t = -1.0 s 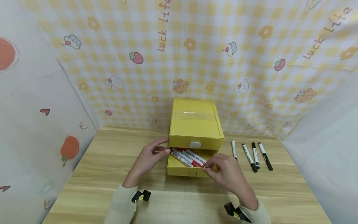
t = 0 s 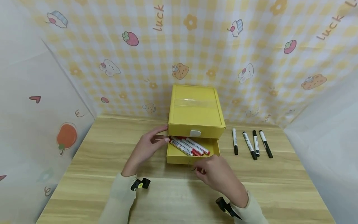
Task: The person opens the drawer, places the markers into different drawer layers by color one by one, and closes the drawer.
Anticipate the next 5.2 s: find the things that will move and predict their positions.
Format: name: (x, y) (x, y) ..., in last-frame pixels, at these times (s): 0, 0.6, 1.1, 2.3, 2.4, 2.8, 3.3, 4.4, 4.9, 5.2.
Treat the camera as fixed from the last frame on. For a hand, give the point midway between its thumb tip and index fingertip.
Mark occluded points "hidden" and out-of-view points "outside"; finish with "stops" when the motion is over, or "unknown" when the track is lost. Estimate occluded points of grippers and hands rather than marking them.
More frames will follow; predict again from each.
yellow drawer with black loop handle: (193, 152) (193, 152) (193, 151) (193, 144) stops
right hand: (192, 172) (190, 171) (190, 168) (191, 154) (191, 153) (191, 150) (192, 148) (195, 154) (193, 155) (194, 157)

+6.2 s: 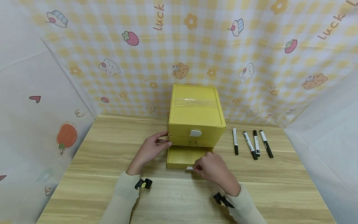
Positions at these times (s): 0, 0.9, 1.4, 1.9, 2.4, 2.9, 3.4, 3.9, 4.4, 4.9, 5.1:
yellow drawer with white tab handle: (190, 157) (190, 162) (191, 169) stops
right hand: (194, 171) (196, 183) (196, 197) (197, 200) (196, 170) (217, 148) (217, 142) (225, 142) (238, 143) (236, 148) (235, 149)

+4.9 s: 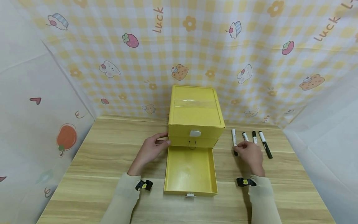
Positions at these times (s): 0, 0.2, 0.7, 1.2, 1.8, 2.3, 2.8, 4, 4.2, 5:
white marker with black cap: (234, 142) (234, 142) (233, 142) (233, 142) (233, 141) (233, 139) (235, 135) (241, 129) (243, 129) (240, 132)
right hand: (235, 149) (234, 150) (233, 152) (233, 152) (235, 151) (236, 147) (240, 143) (249, 138) (251, 138) (248, 142)

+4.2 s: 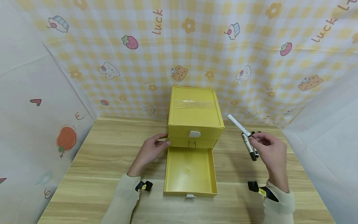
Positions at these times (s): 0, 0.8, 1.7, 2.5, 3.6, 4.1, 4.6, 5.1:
white marker with black cap: (242, 129) (239, 132) (214, 143) (197, 155) (188, 164) (187, 169) (183, 183) (183, 183)
right hand: (250, 138) (247, 143) (222, 152) (205, 160) (198, 170) (197, 176) (200, 168) (226, 147)

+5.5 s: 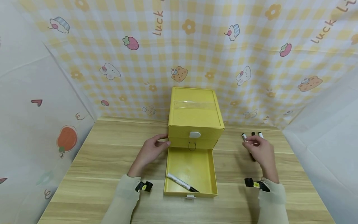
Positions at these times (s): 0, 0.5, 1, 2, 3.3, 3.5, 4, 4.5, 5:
white marker with black cap and black end: (249, 147) (249, 147) (248, 147) (244, 146) (241, 138) (243, 138) hidden hidden (217, 151)
right hand: (244, 142) (251, 147) (250, 152) (246, 153) (247, 145) (249, 145) (251, 147) (240, 153) (222, 157)

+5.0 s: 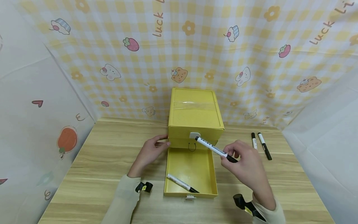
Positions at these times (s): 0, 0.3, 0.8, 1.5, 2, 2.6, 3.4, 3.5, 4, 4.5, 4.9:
white marker with black cap and black end: (216, 150) (207, 153) (197, 159) (189, 167) (188, 172) (185, 173) (183, 175) (183, 175) (183, 175) (185, 181) (185, 181)
right hand: (222, 158) (214, 160) (203, 165) (194, 173) (192, 176) (191, 179) (190, 179) (190, 179) (190, 178) (196, 172) (214, 156)

